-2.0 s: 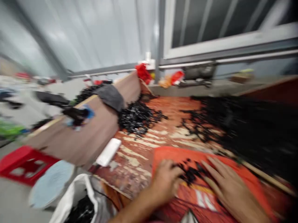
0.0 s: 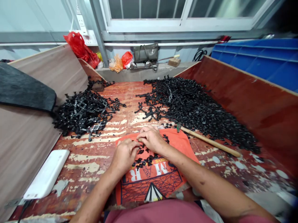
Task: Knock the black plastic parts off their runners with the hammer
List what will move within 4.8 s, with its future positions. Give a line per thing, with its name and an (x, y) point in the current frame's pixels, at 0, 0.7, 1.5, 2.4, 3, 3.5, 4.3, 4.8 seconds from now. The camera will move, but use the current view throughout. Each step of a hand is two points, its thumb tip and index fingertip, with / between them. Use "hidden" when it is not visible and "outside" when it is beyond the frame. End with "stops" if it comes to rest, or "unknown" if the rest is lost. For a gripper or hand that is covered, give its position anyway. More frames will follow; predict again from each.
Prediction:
left hand: (136, 147)/(140, 147) (138, 152)/(140, 154) (128, 149)/(128, 145) (134, 151)/(133, 155) (136, 157)/(135, 159) (140, 159)/(137, 161) (135, 154)/(134, 160) (143, 156)/(141, 160)
right hand: (140, 137)/(139, 140) (137, 140)/(139, 142) (139, 146)/(138, 147) (148, 143)/(146, 144) (149, 136)/(150, 140) (145, 142)/(146, 145) (147, 150)/(147, 152) (153, 162)/(153, 166)

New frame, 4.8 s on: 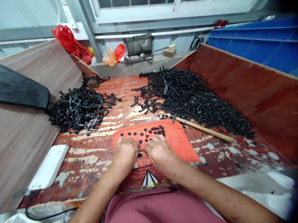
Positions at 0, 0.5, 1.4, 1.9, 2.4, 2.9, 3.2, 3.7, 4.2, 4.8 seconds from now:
small black plastic parts: (142, 142) (137, 144) (141, 141) (142, 141) (144, 140) (147, 140) (141, 142) (140, 141) (141, 145) (141, 145)
left hand: (138, 147)/(138, 150) (121, 145)/(121, 144) (124, 154)/(124, 153) (125, 147)/(123, 151) (132, 156)/(130, 159) (148, 153)/(146, 155) (135, 166)/(134, 171) (134, 155)/(134, 155) (130, 154)/(130, 154) (133, 152)/(131, 154)
right hand: (149, 151)/(149, 155) (140, 146)/(140, 149) (149, 149)/(152, 154) (151, 146)/(147, 141) (154, 157)/(155, 160) (164, 157)/(160, 157) (155, 148)/(157, 151) (148, 156)/(148, 159) (155, 145)/(156, 148) (152, 143)/(150, 145)

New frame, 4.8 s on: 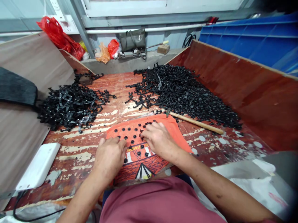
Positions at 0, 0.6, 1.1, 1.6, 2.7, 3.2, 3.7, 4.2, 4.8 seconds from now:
small black plastic parts: (134, 139) (133, 139) (136, 139) (136, 143) (137, 139) (143, 139) stops
left hand: (126, 146)/(125, 148) (127, 149)/(126, 153) (131, 140)/(130, 143) (137, 124)/(137, 125) (130, 116)/(131, 117) (144, 118)/(144, 120) (147, 118)/(147, 120) (149, 117)/(148, 119) (146, 123)/(145, 127)
right hand: (146, 137)/(144, 139) (144, 142)/(144, 143) (142, 135)/(143, 139) (143, 129)/(144, 130) (142, 119)/(142, 117) (162, 121)/(162, 124) (159, 121)/(159, 123) (157, 118)/(157, 123) (156, 125)/(156, 128)

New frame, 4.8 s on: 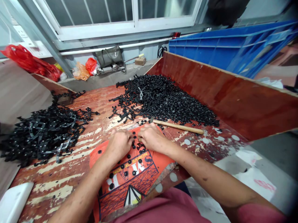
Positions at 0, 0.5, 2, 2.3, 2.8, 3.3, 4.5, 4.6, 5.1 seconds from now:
left hand: (131, 138)/(131, 143) (129, 143)/(131, 145) (142, 140)/(141, 143) (144, 140)/(142, 144) (148, 143)/(146, 146) (149, 146)/(150, 148) (145, 149)/(149, 152) (146, 149)/(147, 152) (147, 161)/(148, 166)
right hand: (141, 137)/(142, 141) (140, 146)/(142, 149) (152, 144)/(148, 144) (155, 143)/(152, 146) (159, 141)/(155, 142) (162, 148)/(156, 150) (165, 167)/(171, 170) (163, 159)/(168, 162) (156, 150)/(158, 150)

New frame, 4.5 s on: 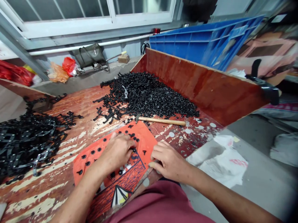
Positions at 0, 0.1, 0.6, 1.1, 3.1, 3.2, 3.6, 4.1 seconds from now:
small black plastic parts: (114, 154) (114, 153) (111, 152) (112, 151) (127, 146) (127, 146) (111, 155) (112, 156)
left hand: (130, 148)/(135, 150) (131, 147)/(133, 151) (132, 159)/(133, 164) (131, 160)/(131, 164) unknown
right hand: (150, 162)/(155, 164) (147, 154)/(152, 157) (141, 147)/(142, 147) (139, 133)/(140, 136) (132, 122)/(129, 120) (138, 117)/(133, 118) (131, 161)/(133, 161) (126, 153)/(125, 156)

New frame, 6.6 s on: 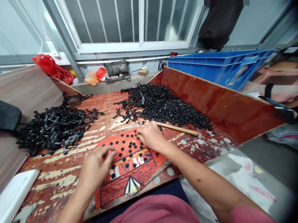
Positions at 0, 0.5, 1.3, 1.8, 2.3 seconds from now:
small black plastic parts: (127, 153) (130, 150) (132, 144) stops
black plastic runner piece: hidden hidden hidden (150, 103) (149, 115)
left hand: (114, 152)/(114, 152) (128, 144)/(126, 147) (119, 156)/(117, 155) unknown
right hand: (137, 136)/(139, 138) (136, 141)/(137, 142) (157, 110)/(158, 108) (149, 102)/(150, 99) (154, 109)/(151, 113)

